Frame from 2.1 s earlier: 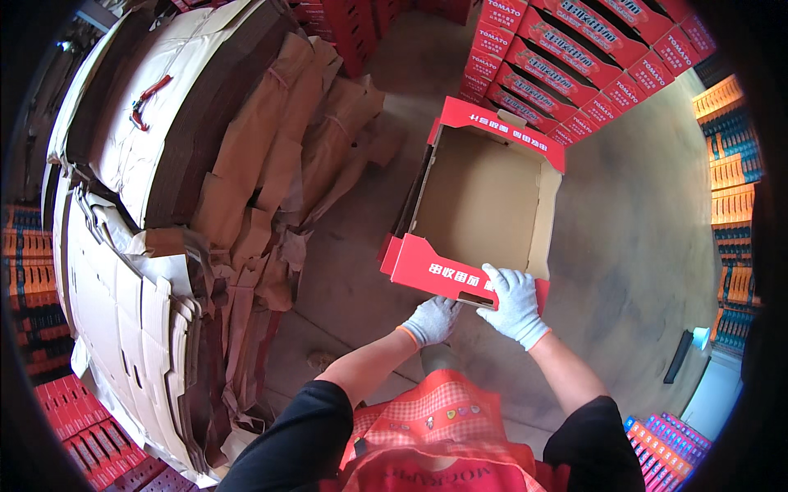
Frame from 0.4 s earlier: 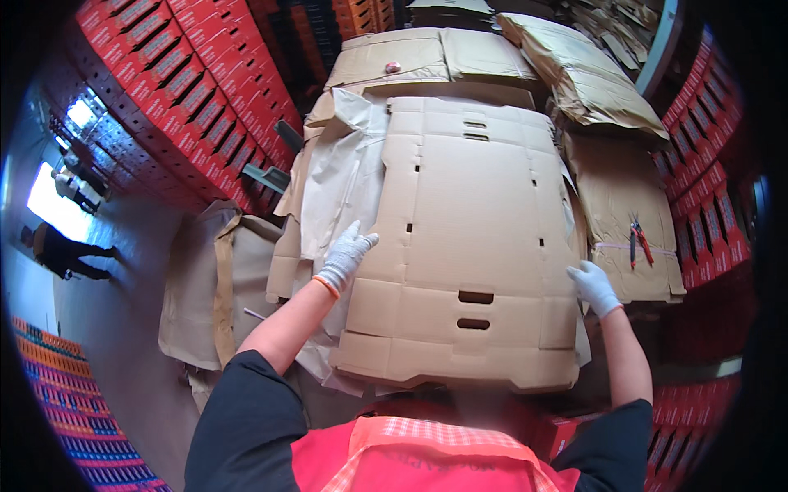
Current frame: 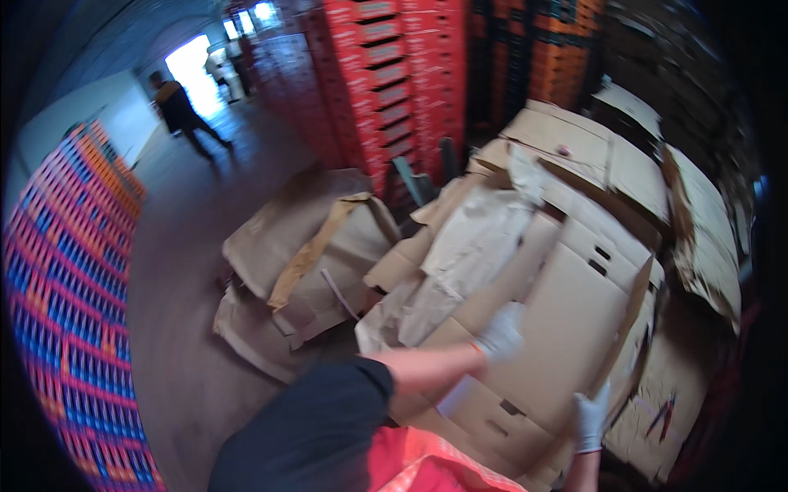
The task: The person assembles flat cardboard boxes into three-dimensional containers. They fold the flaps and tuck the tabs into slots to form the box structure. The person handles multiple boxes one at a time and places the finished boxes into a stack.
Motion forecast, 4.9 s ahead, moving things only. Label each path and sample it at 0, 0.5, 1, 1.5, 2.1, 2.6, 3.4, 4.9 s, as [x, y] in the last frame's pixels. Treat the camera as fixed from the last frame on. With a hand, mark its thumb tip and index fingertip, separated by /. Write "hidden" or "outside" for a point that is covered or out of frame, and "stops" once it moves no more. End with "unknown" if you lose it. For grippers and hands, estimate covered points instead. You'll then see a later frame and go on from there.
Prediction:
red cardboard tomato box: [554, 344] [541, 342] [568, 346] [554, 360] [584, 320] [526, 306] [526, 283] [599, 305]
left hand: [515, 333]/[516, 318] [446, 350]/[475, 351] [520, 347]/[525, 334] [450, 454]/[440, 452] [505, 355]/[509, 344] [529, 481]/[568, 468] [601, 408]/[605, 352] [555, 447]/[606, 398]
right hand: [573, 393]/[594, 376] [590, 438]/[582, 424] [604, 426]/[600, 418] [536, 490]/[531, 475] [649, 384]/[651, 353] [646, 322]/[660, 300] [664, 341]/[670, 330] [639, 353]/[637, 335]

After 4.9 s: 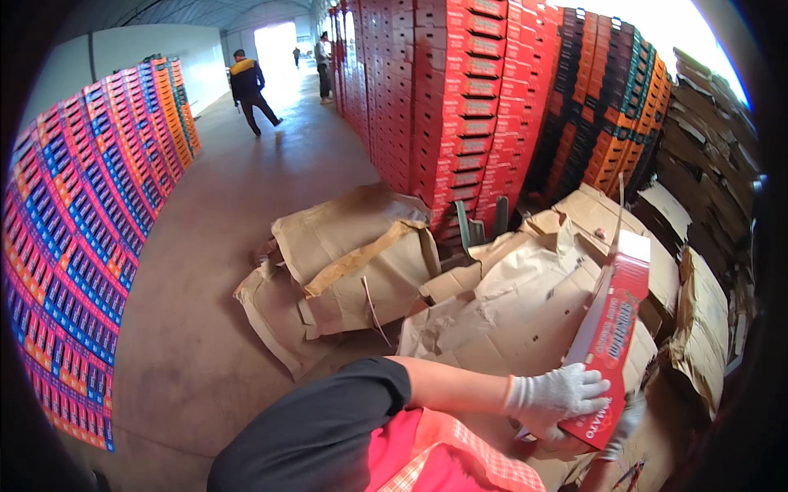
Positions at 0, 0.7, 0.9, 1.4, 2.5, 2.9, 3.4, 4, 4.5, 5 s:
red cardboard tomato box: [603, 344] [611, 354] [611, 341] [551, 325] [558, 389] [570, 388] [540, 362] [549, 359] [553, 353] [572, 363]
left hand: [558, 441]/[603, 401] [569, 472]/[605, 421] [570, 446]/[592, 364] [499, 418]/[525, 403] [467, 376]/[485, 370] [506, 360]/[512, 344] [496, 458]/[514, 447] [574, 437]/[603, 381] [615, 374]/[626, 319] [470, 407]/[520, 349]
right hand: [626, 397]/[627, 382] [578, 387]/[585, 376] [614, 307]/[629, 285] [597, 381]/[595, 381] [527, 477]/[549, 452] [584, 445]/[595, 430] [605, 357]/[616, 341] [637, 394]/[638, 405] [593, 375]/[606, 360] [604, 414]/[599, 408]

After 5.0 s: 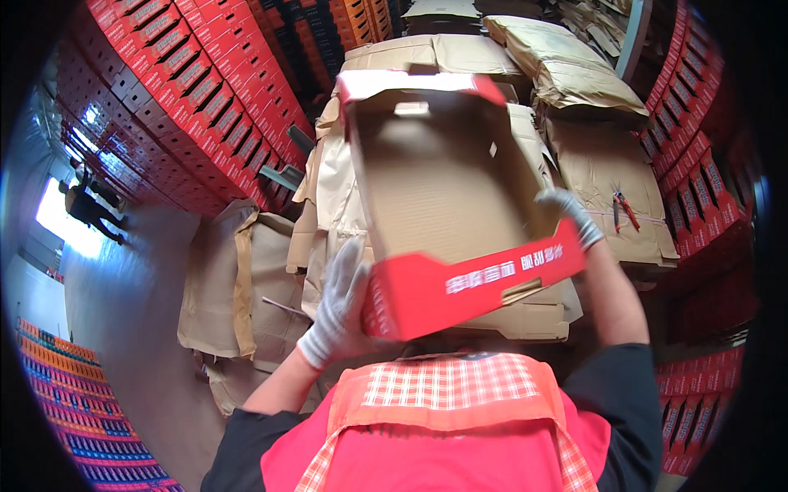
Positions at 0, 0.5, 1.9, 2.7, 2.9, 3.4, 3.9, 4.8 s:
red cardboard tomato box: [449, 203] [532, 185] [535, 256] [604, 424] [603, 421] [598, 407] stops
red cardboard tomato box: [523, 314] [523, 314] [523, 314] [523, 314] [523, 314] [523, 314] [442, 210] [463, 208]
left hand: [402, 331]/[370, 258] [571, 306]/[567, 219] [388, 307]/[399, 291] [526, 444]/[538, 440] [506, 461]/[509, 458] [428, 286]/[425, 255] [384, 212]/[374, 204] [368, 283]/[390, 274]
right hand: [536, 201]/[526, 200] [576, 225]/[584, 196] [492, 336]/[517, 296] [550, 454]/[580, 443] [544, 443]/[572, 432] [551, 339]/[549, 334] [546, 238]/[570, 238] [560, 296]/[549, 286]

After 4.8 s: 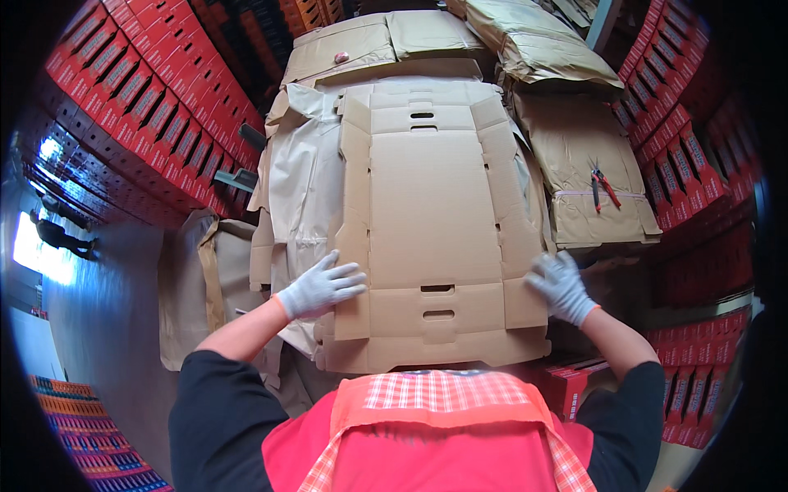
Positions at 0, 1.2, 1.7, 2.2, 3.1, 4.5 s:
red cardboard tomato box: [431, 221] [445, 200] [382, 193] [394, 189] [391, 181] [481, 158]
left hand: [336, 294]/[358, 282] [363, 252]/[354, 229] [459, 329]/[456, 305] [493, 281]/[475, 192] [410, 278]/[413, 205] [528, 335]/[527, 252]
right hand: [543, 287]/[530, 278] [520, 232]/[515, 196] [440, 196]/[445, 149] [538, 192]/[546, 164] [455, 198]/[442, 128] [418, 261]/[399, 249]

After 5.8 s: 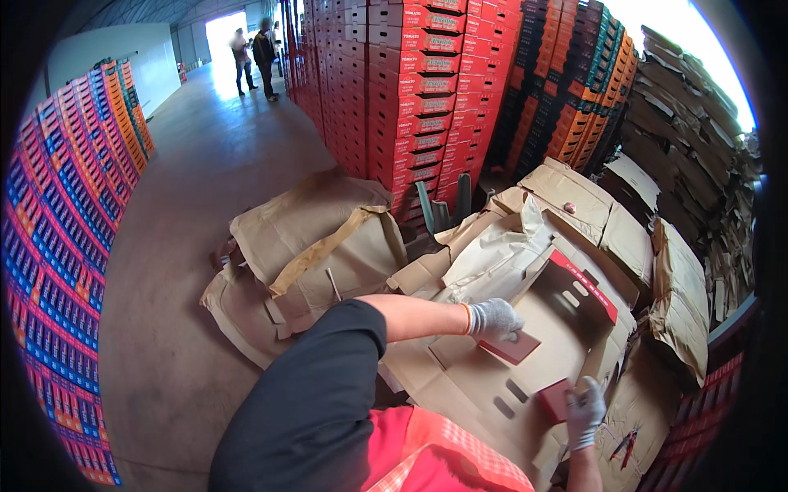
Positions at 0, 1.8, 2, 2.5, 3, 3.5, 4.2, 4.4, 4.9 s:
red cardboard tomato box: [542, 344] [522, 327] [513, 327] [504, 329] [555, 326] [602, 347] [595, 331] [596, 344] [608, 344]
left hand: [513, 343]/[508, 331] [563, 391]/[573, 338] [562, 395]/[570, 345] [587, 329]/[595, 292] [497, 404]/[548, 348] [574, 427]/[607, 362] [583, 423]/[600, 375] [579, 433]/[601, 370] [564, 446]/[597, 389]
right hand: [570, 396]/[584, 385] [619, 341]/[624, 343] [614, 343]/[620, 352] [567, 354]/[573, 322] [582, 380]/[578, 374] [600, 392]/[612, 381] [583, 352]/[587, 349] [604, 373]/[612, 373] [589, 368]/[593, 360]

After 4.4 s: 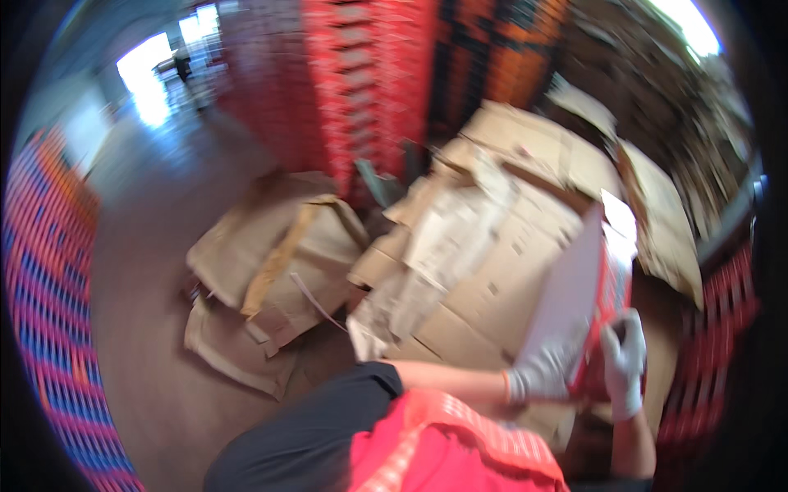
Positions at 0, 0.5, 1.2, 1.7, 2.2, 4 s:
red cardboard tomato box: [585, 301] [592, 299] [589, 308] [554, 311] [548, 314] outside
left hand: [587, 395]/[596, 326] [575, 408]/[596, 344] [565, 300]/[614, 289] [557, 355]/[614, 332] [567, 375]/[624, 351] outside
right hand: [600, 331]/[608, 329] [583, 329]/[585, 321] [547, 325]/[543, 314] [627, 377]/[636, 364] [587, 409]/[616, 396] outside

